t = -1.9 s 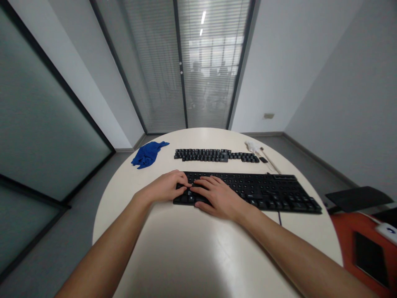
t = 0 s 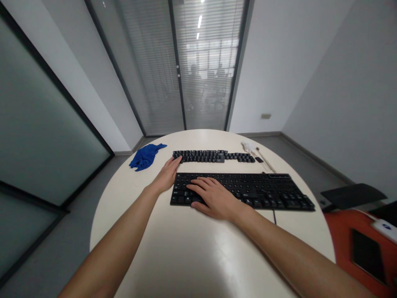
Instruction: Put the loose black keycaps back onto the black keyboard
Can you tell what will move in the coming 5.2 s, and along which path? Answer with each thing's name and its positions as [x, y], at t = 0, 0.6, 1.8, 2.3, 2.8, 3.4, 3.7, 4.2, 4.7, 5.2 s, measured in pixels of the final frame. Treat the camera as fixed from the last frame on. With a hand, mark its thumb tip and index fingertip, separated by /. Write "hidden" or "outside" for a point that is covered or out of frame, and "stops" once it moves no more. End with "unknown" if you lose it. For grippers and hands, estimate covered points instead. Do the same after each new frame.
black keycap: [181, 160] [176, 168] [195, 184] [194, 184] [193, 186] [193, 187] stops
left hand: [176, 169]/[182, 157] [176, 170]/[180, 169] [193, 186]/[195, 185] [190, 186]/[196, 181] [190, 188]/[195, 185] [191, 189]/[194, 188] [190, 189]/[192, 189] [190, 189]/[190, 191] [190, 192]/[191, 196] [192, 190]/[191, 192]

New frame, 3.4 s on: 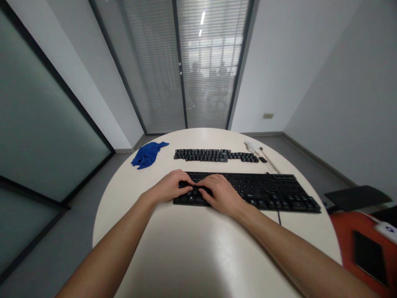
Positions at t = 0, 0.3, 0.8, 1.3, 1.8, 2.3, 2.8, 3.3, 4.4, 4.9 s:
black keycap: [187, 159] [187, 159] [187, 159] [187, 159] [187, 159] [187, 159] [187, 159] [185, 159] [191, 183] [188, 185]
left hand: [193, 188]/[196, 186] [192, 187]/[194, 187] [191, 188]/[191, 190] [191, 191]/[193, 195] [193, 189]/[193, 191] [198, 198]/[201, 184] [192, 197]/[192, 185] [184, 185]/[187, 183] stops
right hand: [201, 190]/[195, 186] [200, 191]/[193, 188] [200, 192]/[191, 190] [200, 194]/[191, 191] [200, 194]/[194, 192] [205, 182]/[203, 182] [193, 162]/[193, 160] [186, 159]/[186, 159] [194, 187]/[190, 184] [194, 188]/[190, 185]

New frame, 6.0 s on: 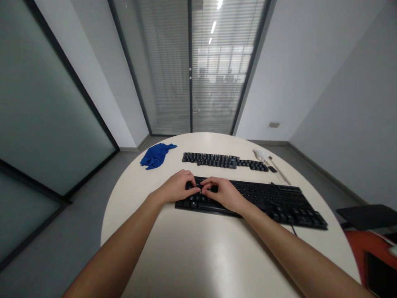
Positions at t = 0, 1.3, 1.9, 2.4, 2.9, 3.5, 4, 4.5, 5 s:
black keycap: [199, 163] [199, 163] [199, 163] [198, 164] [203, 178] [206, 191] [207, 193] stops
left hand: [199, 190]/[195, 189] [200, 191]/[196, 190] [200, 191]/[194, 190] [199, 190]/[194, 189] [199, 189]/[194, 189] [199, 188]/[195, 189] [204, 191]/[197, 189] [205, 194]/[200, 184] [205, 191]/[203, 178]
right hand: [203, 192]/[200, 186] [207, 190]/[202, 185] [208, 168]/[205, 166] [199, 164]/[199, 164] [204, 181]/[202, 178] [208, 194]/[205, 190] [209, 196]/[204, 195] [214, 198]/[205, 196] [214, 200]/[206, 197]

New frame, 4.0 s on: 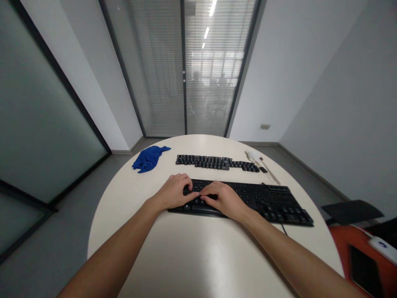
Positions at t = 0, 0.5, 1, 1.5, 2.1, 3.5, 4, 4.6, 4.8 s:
left hand: [197, 193]/[190, 191] [198, 196]/[193, 186] [198, 193]/[196, 180] [197, 192]/[194, 179] [198, 193]/[195, 174] [197, 190]/[197, 179] [197, 191]/[193, 177] stops
right hand: [202, 198]/[197, 197] [207, 199]/[198, 198] [207, 201]/[199, 199] [206, 203]/[200, 200] [205, 201]/[202, 203] [208, 182]/[206, 178] [198, 167]/[197, 162] [196, 167]/[196, 166] [199, 173]/[199, 172]

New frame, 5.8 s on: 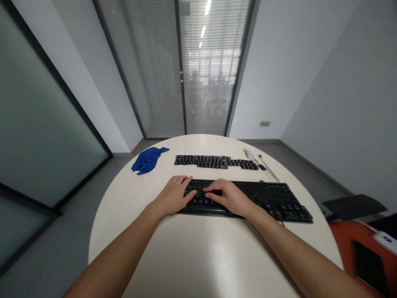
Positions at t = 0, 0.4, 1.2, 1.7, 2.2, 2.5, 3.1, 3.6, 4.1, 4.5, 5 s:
right hand: [206, 195]/[202, 191] [205, 196]/[200, 193] [204, 197]/[201, 196] [207, 193]/[203, 193] [206, 193]/[204, 194] [205, 191]/[205, 188] [207, 194]/[204, 184] [207, 196]/[204, 183] [208, 196]/[204, 184] [207, 196]/[202, 180] [207, 195]/[203, 180]

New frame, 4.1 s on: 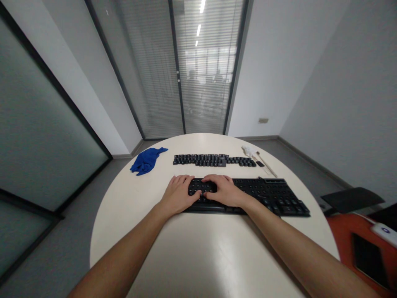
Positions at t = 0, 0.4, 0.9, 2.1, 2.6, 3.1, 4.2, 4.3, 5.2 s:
black keycap: [197, 164] [197, 164] [197, 164] [195, 163] [201, 171] [207, 192] [209, 191] [209, 191] [210, 195]
left hand: [199, 191]/[195, 178] [199, 191]/[196, 178] [200, 192]/[195, 178] [198, 190]/[194, 178] [198, 190]/[195, 178] [203, 195]/[207, 191] [205, 194]/[208, 194] [204, 194]/[208, 194] [210, 212]/[212, 198]
right hand: [206, 194]/[202, 182] [205, 194]/[201, 178] [206, 193]/[201, 178] [197, 165]/[196, 163] [203, 174]/[201, 171] [209, 194]/[207, 191] [211, 191]/[209, 190] [213, 190]/[210, 190] [217, 187]/[212, 179]

